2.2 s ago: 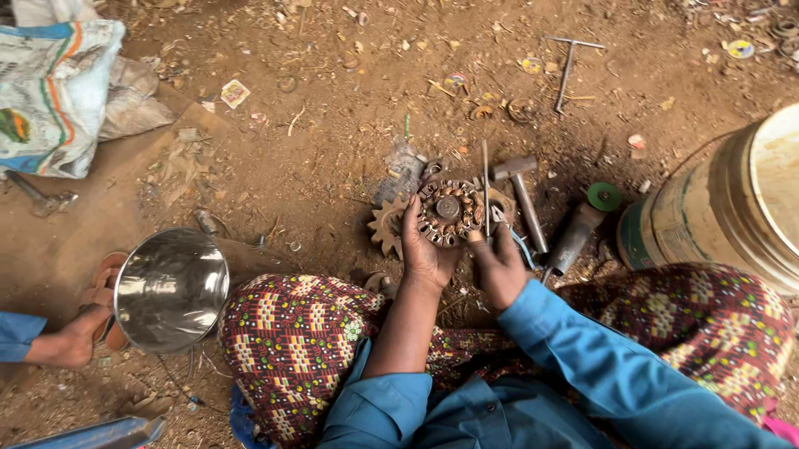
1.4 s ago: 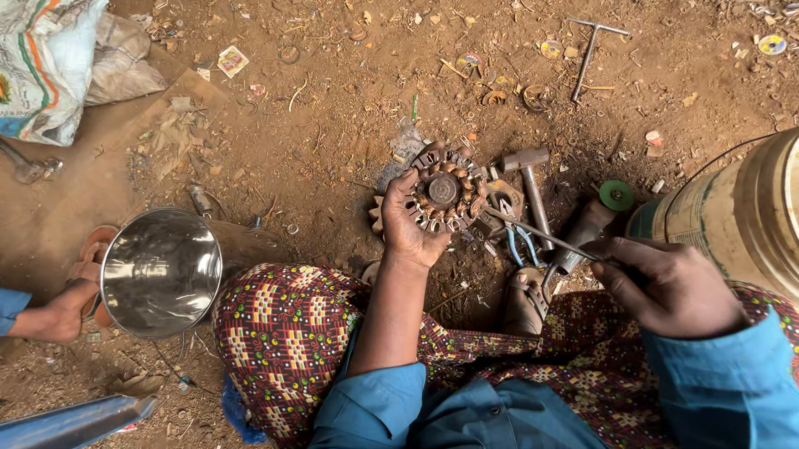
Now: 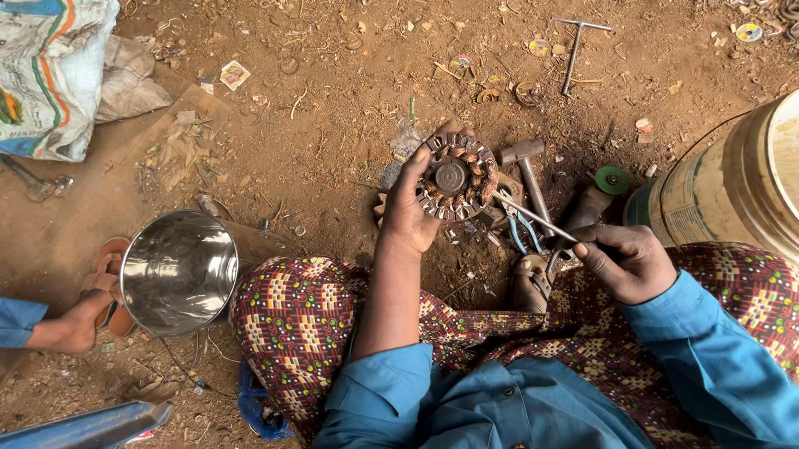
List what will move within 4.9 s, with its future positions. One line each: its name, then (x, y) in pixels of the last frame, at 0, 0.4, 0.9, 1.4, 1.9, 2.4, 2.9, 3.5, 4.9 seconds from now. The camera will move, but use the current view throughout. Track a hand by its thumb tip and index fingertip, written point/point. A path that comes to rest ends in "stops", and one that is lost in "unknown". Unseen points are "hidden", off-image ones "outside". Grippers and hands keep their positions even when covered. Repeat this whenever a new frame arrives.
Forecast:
round motor stator with copper windings: (454, 177) (451, 186) (455, 185) (465, 199) (454, 193) (443, 190) (456, 184) (434, 196) (444, 211)
long thin screwdriver: (544, 223) (530, 228) (528, 236) (519, 247) (498, 243) (479, 253) (493, 243) (499, 279) (483, 294)
left hand: (423, 150)/(448, 133) (444, 154)/(438, 164) (447, 154)/(450, 160) (460, 161)/(453, 184) (426, 158)/(435, 174) (411, 159)/(413, 166) (413, 146)/(424, 153) (399, 148)/(452, 144) (410, 157)/(455, 182)
right hand: (579, 250)/(576, 251) (567, 256)/(566, 251) (558, 264)/(565, 256) (549, 268)/(553, 259) (525, 274)/(524, 260) (487, 291)/(486, 280) (517, 277)/(507, 275) (538, 315)/(528, 301) (523, 339)/(498, 339)

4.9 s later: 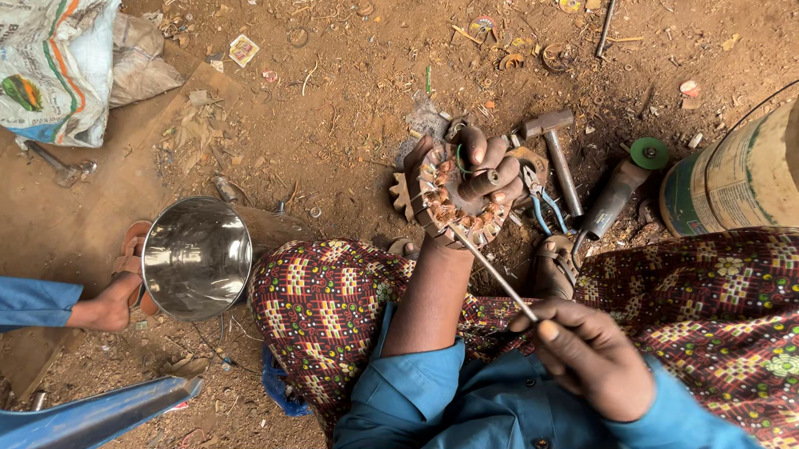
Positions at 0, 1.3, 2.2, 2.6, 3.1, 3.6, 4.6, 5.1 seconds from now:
round motor stator with copper windings: (459, 195) (470, 197) (454, 207) (478, 214) (487, 216) (502, 220) (474, 209) (462, 186)
long thin screwdriver: (502, 281) (492, 272) (542, 276) (580, 275) (527, 290) (517, 283) (580, 245) (525, 182)
left hand: (422, 136)/(471, 163) (446, 161)/(473, 167) (423, 142)/(469, 178) (444, 148)/(482, 180) (465, 180)/(479, 182) (472, 169)/(494, 185) (450, 152)/(480, 177) (414, 166)/(431, 164)
right hand: (545, 328)/(518, 327) (530, 312)/(516, 317) (614, 295)/(604, 317) (659, 301)/(654, 314) (590, 320)/(565, 328) (569, 316)/(549, 323) (639, 274)/(635, 275) (532, 175)/(535, 168)

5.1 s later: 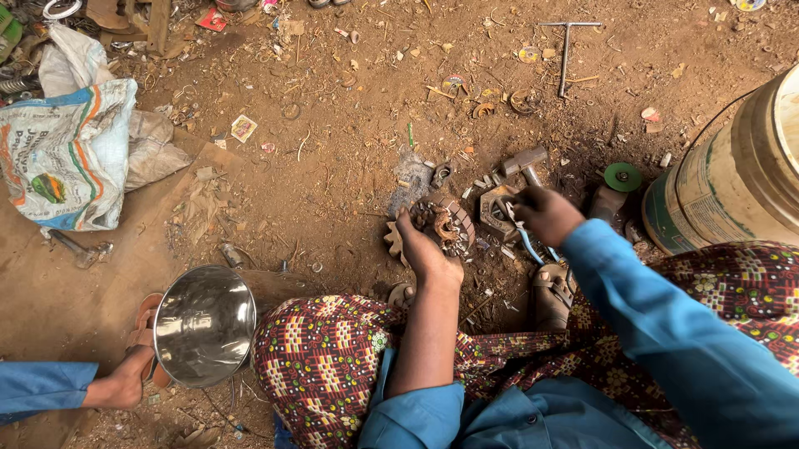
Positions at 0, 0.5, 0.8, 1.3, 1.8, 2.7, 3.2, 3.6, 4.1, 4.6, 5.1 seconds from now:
round motor stator with copper windings: (444, 228) (455, 215) (459, 215) (456, 210) (454, 211) (471, 246) (473, 269) stops
long thin screwdriver: (512, 212) hidden hidden hidden hidden (460, 231) stops
blue-handled pliers: (524, 236) (524, 236) (524, 236) (524, 236) (524, 236) (524, 236) (524, 236) (518, 229) (518, 228) (491, 214) (491, 258)
left hand: (402, 211)/(420, 206) (429, 208)/(430, 212) (438, 206)/(437, 209) (433, 200)/(429, 204) (438, 197)/(430, 200) (444, 231)/(443, 246) (427, 226)/(428, 233) (428, 224)/(430, 231) (433, 227)/(434, 231) (474, 229)/(483, 252) (503, 270)/(509, 284)
right hand: (516, 206)/(519, 197) (469, 231)/(479, 230) (469, 227)/(475, 235) (479, 221)/(473, 224) (474, 217)/(480, 228) (478, 246)/(479, 243) (478, 267)/(478, 262) (520, 253)/(551, 232) (521, 263)/(535, 248) (503, 224)/(509, 227) (508, 257)/(511, 246)

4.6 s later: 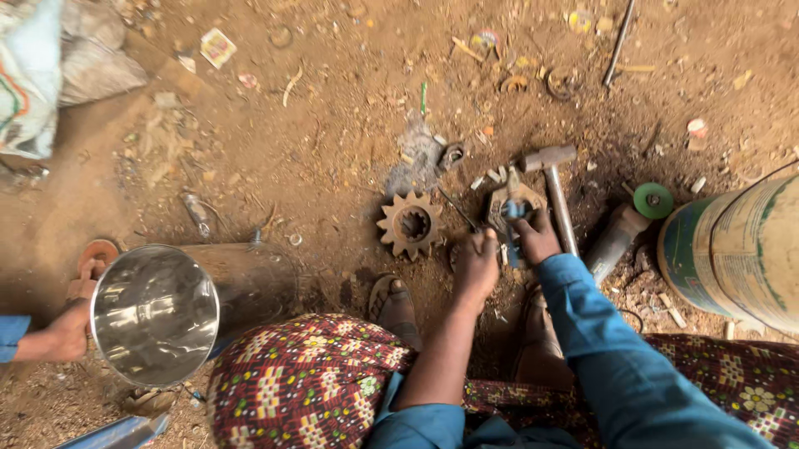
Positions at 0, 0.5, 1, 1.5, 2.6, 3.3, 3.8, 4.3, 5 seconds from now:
blue-handled pliers: (512, 215) (503, 273) (493, 279) (484, 286) (494, 299) (494, 284) (486, 282) (486, 280) (485, 272)
left hand: (488, 227)/(490, 253) (509, 277)/(510, 290) (510, 286)/(499, 286) (494, 295)/(494, 293) (511, 305)/(501, 306) (520, 316)/(516, 306) (497, 271)/(501, 280) (503, 276)/(509, 280) (497, 273)/(506, 277)
right hand: (517, 218)/(522, 220) (513, 255)/(519, 242) (501, 265)/(517, 250) (483, 256)/(500, 251) (495, 279)/(489, 264) (483, 290)/(500, 272) (473, 298)/(490, 261) (480, 310)/(496, 268) (483, 301)/(517, 270)

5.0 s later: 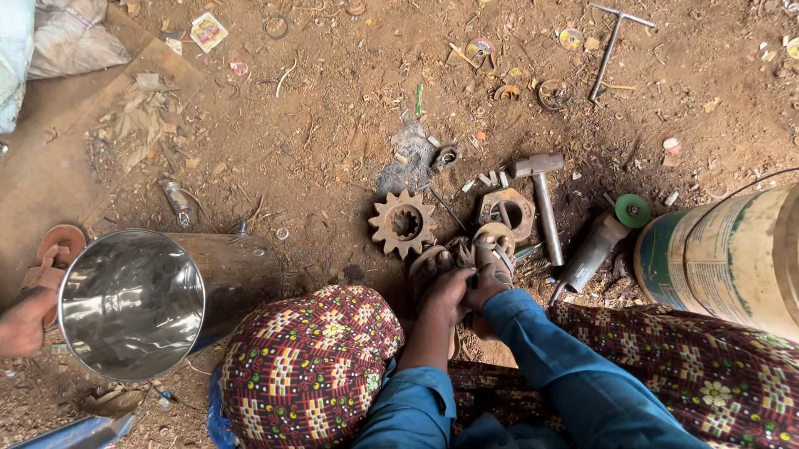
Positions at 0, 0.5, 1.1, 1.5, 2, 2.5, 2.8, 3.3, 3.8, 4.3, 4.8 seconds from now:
long thin screwdriver: (449, 211) (449, 211) (449, 211) (449, 211) (449, 211) (449, 211) (449, 211) (449, 211) (449, 211) (449, 211) (457, 234)
blue-handled pliers: (467, 263) (471, 265) (467, 261) (465, 270) (546, 339) outside outside (622, 298) (498, 281) (491, 308) (491, 308)
left hand: (475, 267)/(483, 271) (482, 275)/(481, 274) (487, 262)/(490, 270) (495, 265)/(492, 272) (559, 272)/(543, 264) (388, 390)/(404, 306) outside (425, 204)/(429, 170) (466, 248)/(444, 192) (395, 274)/(385, 237) (394, 275)/(386, 246)
right hand: (460, 295)/(493, 266) (461, 306)/(496, 276) (463, 303)/(491, 278) (466, 310)/(481, 282) (529, 313)/(555, 274) outside outside (589, 253)/(598, 213) (470, 298)/(479, 283) (457, 267)/(483, 240) (446, 258)/(470, 256)

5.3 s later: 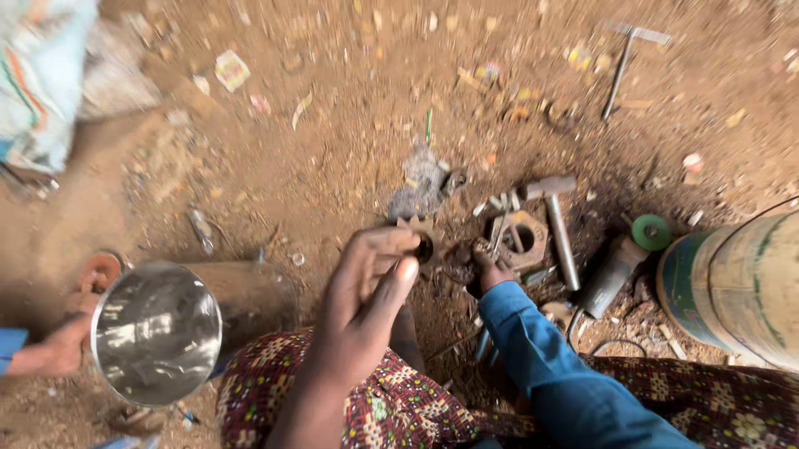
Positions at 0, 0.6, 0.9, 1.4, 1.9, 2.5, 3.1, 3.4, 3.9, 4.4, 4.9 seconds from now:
round motor stator with copper windings: (464, 262) (496, 288) (477, 277) (476, 357) (506, 409) (488, 407) (510, 417) (511, 358) (498, 353) (513, 376) (527, 378)
long thin screwdriver: (499, 236) (593, 278) (605, 264) outside outside outside outside outside outside (631, 414) outside
left hand: (406, 266)/(405, 241) (433, 248)/(483, 225) (407, 237)/(459, 208) (427, 271)/(497, 223) (455, 293)/(532, 264) (432, 297)/(511, 252) (454, 305)/(530, 254) (469, 262)/(517, 238) (494, 280)/(502, 251) (508, 289)/(506, 272) (522, 292)/(514, 279)
right hand: (478, 249)/(472, 249) (514, 266)/(503, 246) (579, 266)/(545, 265) (733, 412)/(731, 374) outside/(737, 389) (693, 406)/(658, 399) (719, 399)/(697, 385) (727, 403)/(732, 367) (697, 409)/(707, 375) (672, 359)/(646, 348) (683, 380)/(670, 352)

